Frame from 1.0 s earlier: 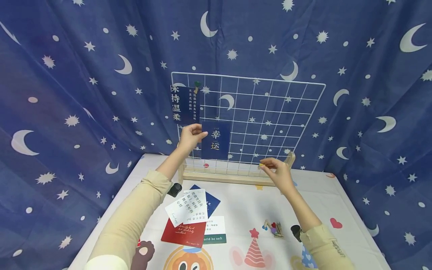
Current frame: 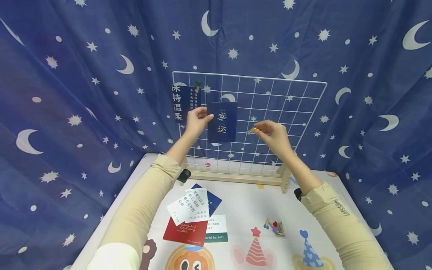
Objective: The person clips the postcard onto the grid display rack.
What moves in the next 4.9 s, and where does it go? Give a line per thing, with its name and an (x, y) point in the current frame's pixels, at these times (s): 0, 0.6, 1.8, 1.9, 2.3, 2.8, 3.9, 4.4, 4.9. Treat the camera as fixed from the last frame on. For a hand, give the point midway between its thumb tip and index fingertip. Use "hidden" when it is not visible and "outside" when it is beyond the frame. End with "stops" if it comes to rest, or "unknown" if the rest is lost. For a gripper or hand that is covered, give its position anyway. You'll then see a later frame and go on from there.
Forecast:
navy postcard with two large gold characters: (222, 122) (223, 108) (223, 99) stops
wooden clip with yellow heart: (252, 131) (248, 103) (243, 86) stops
left hand: (211, 112) (212, 97) (213, 87) (213, 87) (214, 88) (212, 87) (208, 88) (210, 89) (209, 98)
right hand: (254, 129) (251, 100) (247, 82) (247, 82) (246, 83) (246, 83) (248, 87) (251, 87) (250, 91)

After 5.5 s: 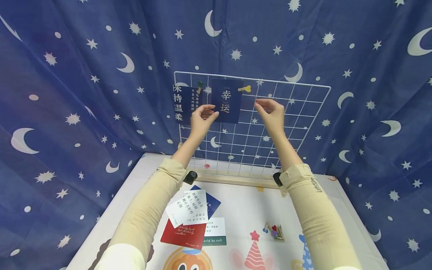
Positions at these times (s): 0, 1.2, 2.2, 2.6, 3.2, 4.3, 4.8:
left hand: (216, 109) (211, 126) (207, 147) (202, 154) (187, 168) (179, 200) (178, 204)
right hand: (256, 103) (261, 123) (261, 150) (261, 159) (260, 179) (277, 211) (283, 218)

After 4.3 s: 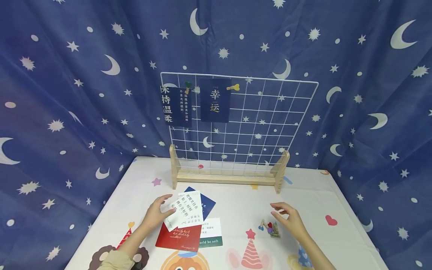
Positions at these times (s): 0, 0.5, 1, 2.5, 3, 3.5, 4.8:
right hand: (271, 209) (277, 216) (281, 217) (279, 223) stops

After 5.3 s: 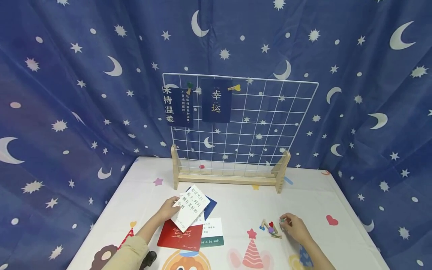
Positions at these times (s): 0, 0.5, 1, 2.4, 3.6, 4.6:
white postcard with four lines of Chinese text: (190, 208) (192, 208) (193, 205) (202, 194) (213, 181) (221, 171)
wooden clip with teal heart: (282, 223) (282, 220) (281, 217) (282, 218) (278, 203) (270, 194)
left hand: (183, 203) (182, 206) (185, 205) (193, 197) (203, 184) (211, 174)
right hand: (280, 222) (280, 222) (278, 219) (279, 217) (277, 202) (269, 193)

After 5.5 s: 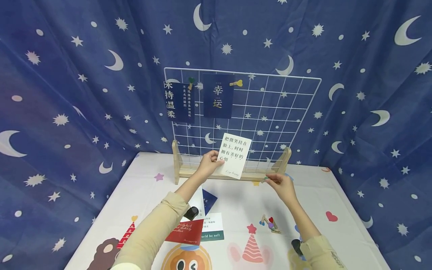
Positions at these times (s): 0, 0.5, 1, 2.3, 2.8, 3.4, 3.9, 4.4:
white postcard with four lines of Chinese text: (234, 156) (238, 151) (240, 146) (250, 117) (253, 109) stops
wooden clip with teal heart: (266, 178) (268, 168) (267, 159) (275, 113) (278, 91) (276, 87) (272, 90) (271, 90)
left hand: (223, 159) (227, 154) (230, 150) (239, 122) (241, 114) (242, 114) (242, 115) (240, 118)
right hand: (265, 178) (267, 169) (267, 159) (279, 111) (281, 87) (280, 80) (274, 84) (272, 83)

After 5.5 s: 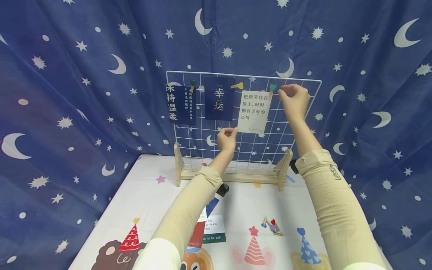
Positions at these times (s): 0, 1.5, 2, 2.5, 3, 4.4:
left hand: (234, 129) (226, 139) (221, 145) (216, 155) (210, 164) (205, 195)
right hand: (281, 87) (284, 113) (282, 124) (279, 137) (274, 152) (271, 192)

